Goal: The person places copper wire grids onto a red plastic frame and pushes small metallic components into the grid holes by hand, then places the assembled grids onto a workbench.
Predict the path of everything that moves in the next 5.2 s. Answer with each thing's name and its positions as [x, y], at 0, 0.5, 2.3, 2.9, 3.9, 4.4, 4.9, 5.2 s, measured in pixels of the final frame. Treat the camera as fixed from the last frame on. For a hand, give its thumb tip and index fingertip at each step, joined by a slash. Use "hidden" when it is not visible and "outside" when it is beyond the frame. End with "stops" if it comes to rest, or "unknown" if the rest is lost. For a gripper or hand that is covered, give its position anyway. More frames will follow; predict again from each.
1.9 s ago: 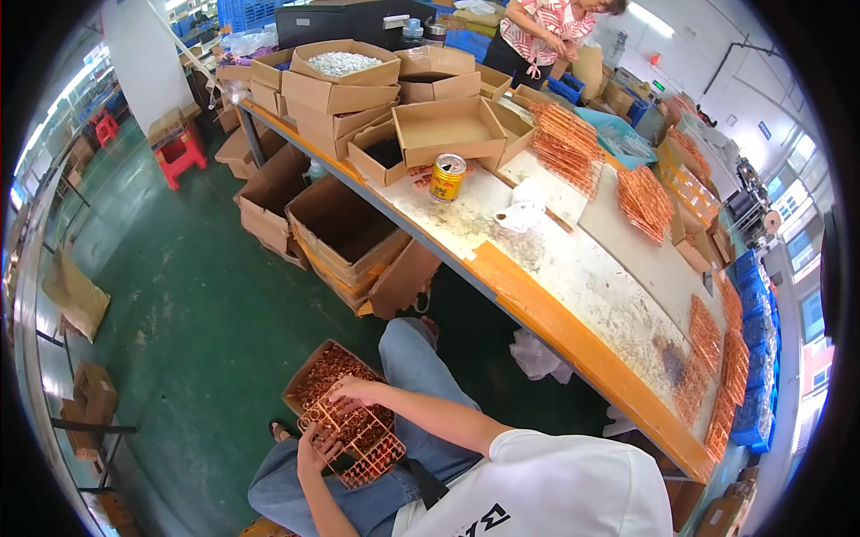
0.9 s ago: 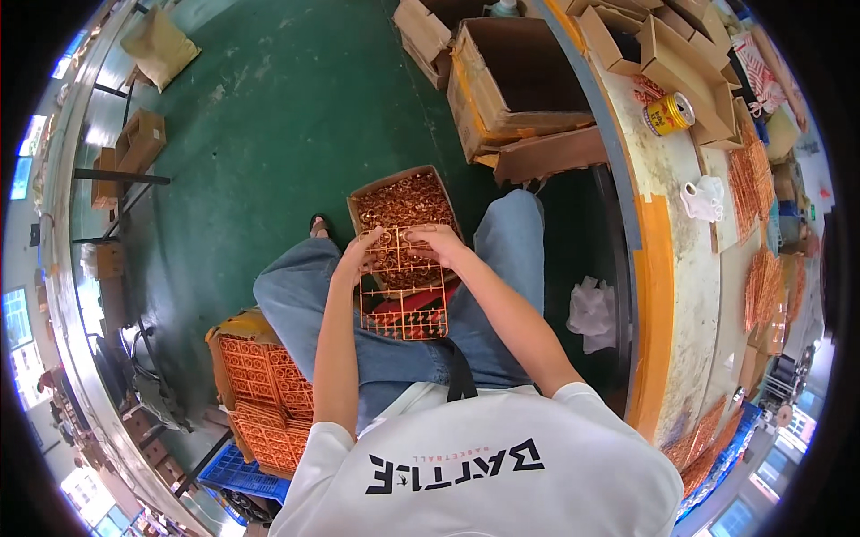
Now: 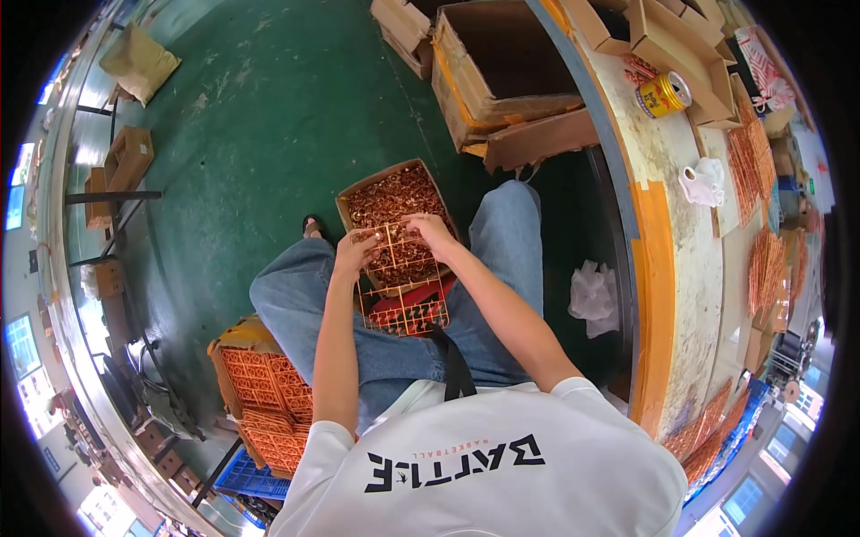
copper-colored plastic grid: [400, 279] [409, 257] hidden hidden hidden hidden hidden hidden
copper-colored plastic grid: hidden hidden [739, 448] [372, 231] [388, 213] [377, 217] [387, 222] [394, 219]
left hand: [375, 235]/[369, 227] [360, 230]/[372, 231] [617, 295]/[613, 296] [373, 291]/[341, 260] [381, 245]/[365, 231] [372, 240]/[367, 235] [383, 239]/[365, 232] [379, 242]/[376, 233]
right hand: [408, 226]/[401, 223] [422, 212]/[419, 213] [739, 456]/[738, 459] [425, 271]/[415, 255] [416, 232]/[409, 227] [411, 223]/[404, 213] [407, 231]/[418, 224] [420, 231]/[425, 224]

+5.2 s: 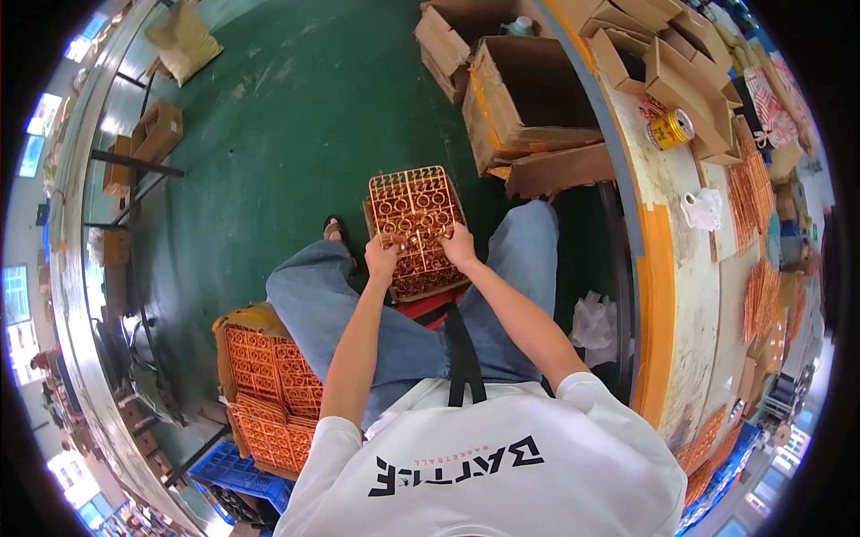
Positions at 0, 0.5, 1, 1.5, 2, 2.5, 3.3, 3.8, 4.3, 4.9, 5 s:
copper-colored plastic grid: [417, 224] [412, 234] [418, 245] [424, 246] [423, 250] [427, 264] [423, 265] [415, 253] [731, 223] hidden hidden
left hand: [399, 243]/[398, 235] [388, 235]/[387, 230] [402, 249]/[393, 243] [401, 245]/[398, 240] [404, 250]/[394, 245] [402, 247]/[393, 239] [394, 251]/[381, 237] [378, 229]/[385, 222] [511, 231]/[529, 219] [480, 230]/[477, 223] [516, 231]/[514, 226]
right hand: [439, 240]/[444, 234] [440, 242]/[432, 223] [430, 246]/[440, 239] [434, 244]/[434, 238] [438, 228]/[437, 229] [434, 243]/[435, 235] [430, 241]/[429, 242] [438, 231]/[429, 230] [723, 313]/[725, 291] [761, 309]/[782, 321] [729, 377]/[745, 394]

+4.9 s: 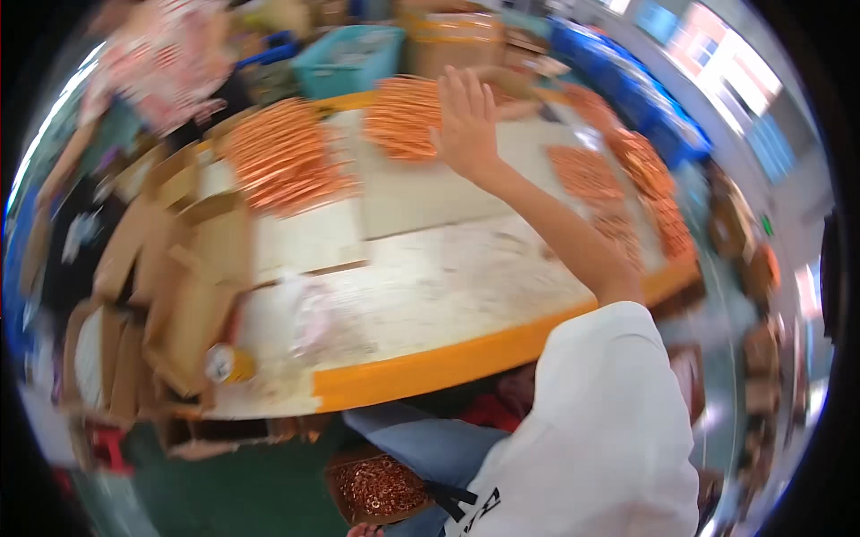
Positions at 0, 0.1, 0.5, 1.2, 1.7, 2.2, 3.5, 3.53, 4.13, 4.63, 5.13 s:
copper-colored plastic grid: [583, 172] [583, 172] [608, 170] [371, 517] [353, 497] [362, 481] [363, 476] [363, 475] [367, 483] [379, 477] [384, 474]
left hand: [361, 531]/[357, 523] [359, 516]/[356, 508] [400, 462]/[399, 453] [419, 518]/[397, 528] [393, 494]/[381, 508] [394, 484]/[384, 492] [385, 484]/[375, 482] [386, 483]/[376, 481] [382, 498]/[374, 491] [385, 483]/[378, 490] [388, 484]/[382, 483]
right hand: [443, 128]/[459, 86] [530, 163]/[554, 130] [595, 179]/[608, 168] [420, 481]/[390, 483] [383, 472]/[379, 469] [389, 463]/[380, 460] [377, 461]/[374, 458] [377, 459]/[374, 457] [362, 459]/[369, 460] [374, 461]/[371, 456] [379, 459]/[373, 454]

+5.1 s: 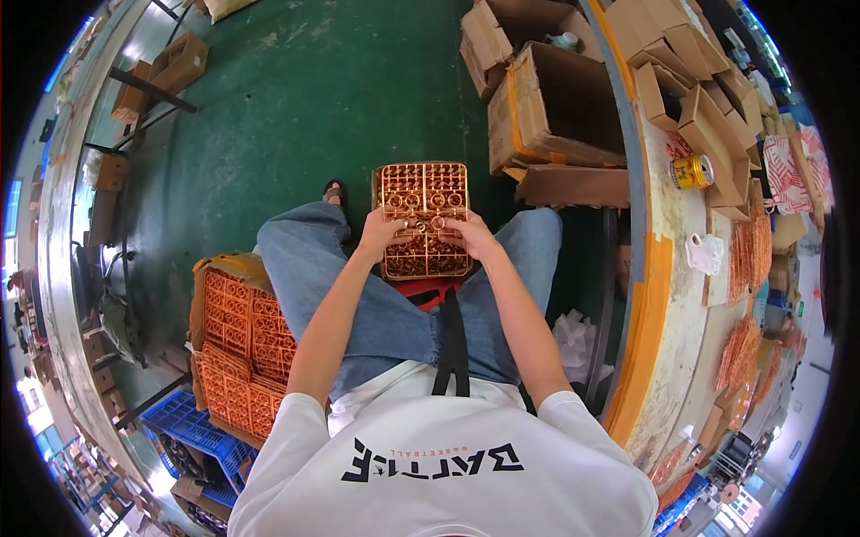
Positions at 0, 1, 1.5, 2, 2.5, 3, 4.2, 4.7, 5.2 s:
copper-colored plastic grid: [425, 220] [425, 222] [421, 240] [417, 244] [434, 242] [776, 241] hidden hidden hidden
copper-colored plastic grid: hidden hidden hidden hidden [635, 488] [635, 488] [669, 346] [367, 197] [416, 174]
left hand: [406, 221]/[405, 213] [395, 209]/[397, 204] [401, 217]/[394, 211] [400, 226]/[401, 217] [374, 191]/[393, 189] [507, 283]/[501, 278] [580, 430]/[615, 392] [396, 273]/[373, 225] [402, 220]/[395, 212]
right hand: [444, 219]/[446, 212] [456, 205]/[446, 196] [437, 220]/[439, 216] [437, 226]/[442, 217] [495, 237]/[490, 222] [784, 285]/[781, 282] [678, 438]/[696, 431] [446, 215]/[446, 194] [437, 214]/[440, 209]

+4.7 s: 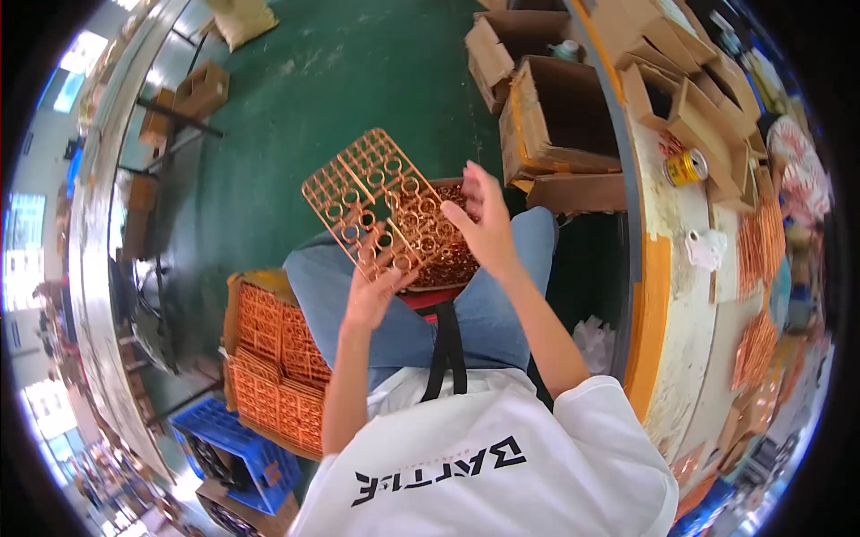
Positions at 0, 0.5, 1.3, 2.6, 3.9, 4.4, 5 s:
copper-colored plastic grid: [379, 205] [430, 185] [433, 204] [434, 224] [440, 236] [449, 240] [446, 250]
left hand: [402, 269]/[384, 229] [417, 227]/[411, 220] [419, 233]/[418, 219] [422, 237]/[412, 225] [427, 237]/[417, 232] [426, 238]/[425, 235] [423, 232]/[419, 228]
right hand: [441, 217]/[442, 199] [449, 221]/[452, 216] [463, 213]/[462, 202] [451, 238]/[453, 231] [454, 232]/[458, 231] [464, 214]/[463, 220] [455, 229]/[458, 229]

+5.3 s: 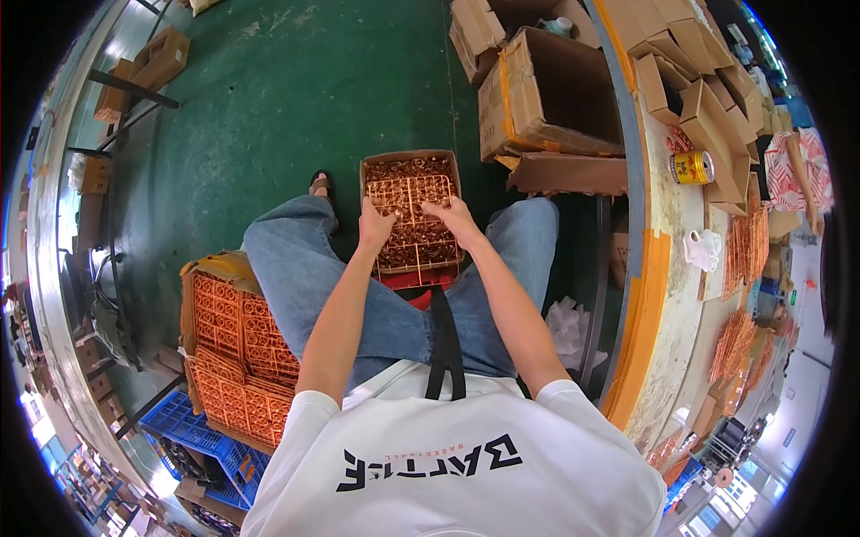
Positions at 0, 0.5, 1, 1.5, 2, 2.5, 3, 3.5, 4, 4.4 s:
copper-colored plastic grid: [414, 231] [409, 234] [399, 231] [501, 267] [770, 253] hidden hidden hidden hidden hidden
copper-colored plastic grid: hidden hidden hidden [675, 462] [675, 462] [675, 462] [678, 482] [483, 251] [416, 206] [436, 212]
left hand: [397, 213]/[377, 203] [388, 210]/[388, 204] [363, 192]/[374, 190] [355, 193]/[411, 179] [426, 201]/[444, 205] [586, 207]/[578, 214] [601, 422]/[603, 412] [466, 293]/[458, 255] [406, 230]/[394, 217] [423, 227]/[410, 209]
right hand: [429, 203]/[436, 205] [428, 208]/[432, 209] [420, 207]/[428, 201] [550, 295]/[538, 295] [768, 273]/[762, 273] [653, 431]/[660, 453] [653, 501]/[662, 496] [562, 281]/[532, 264] [440, 223]/[441, 217] [451, 225]/[451, 216]

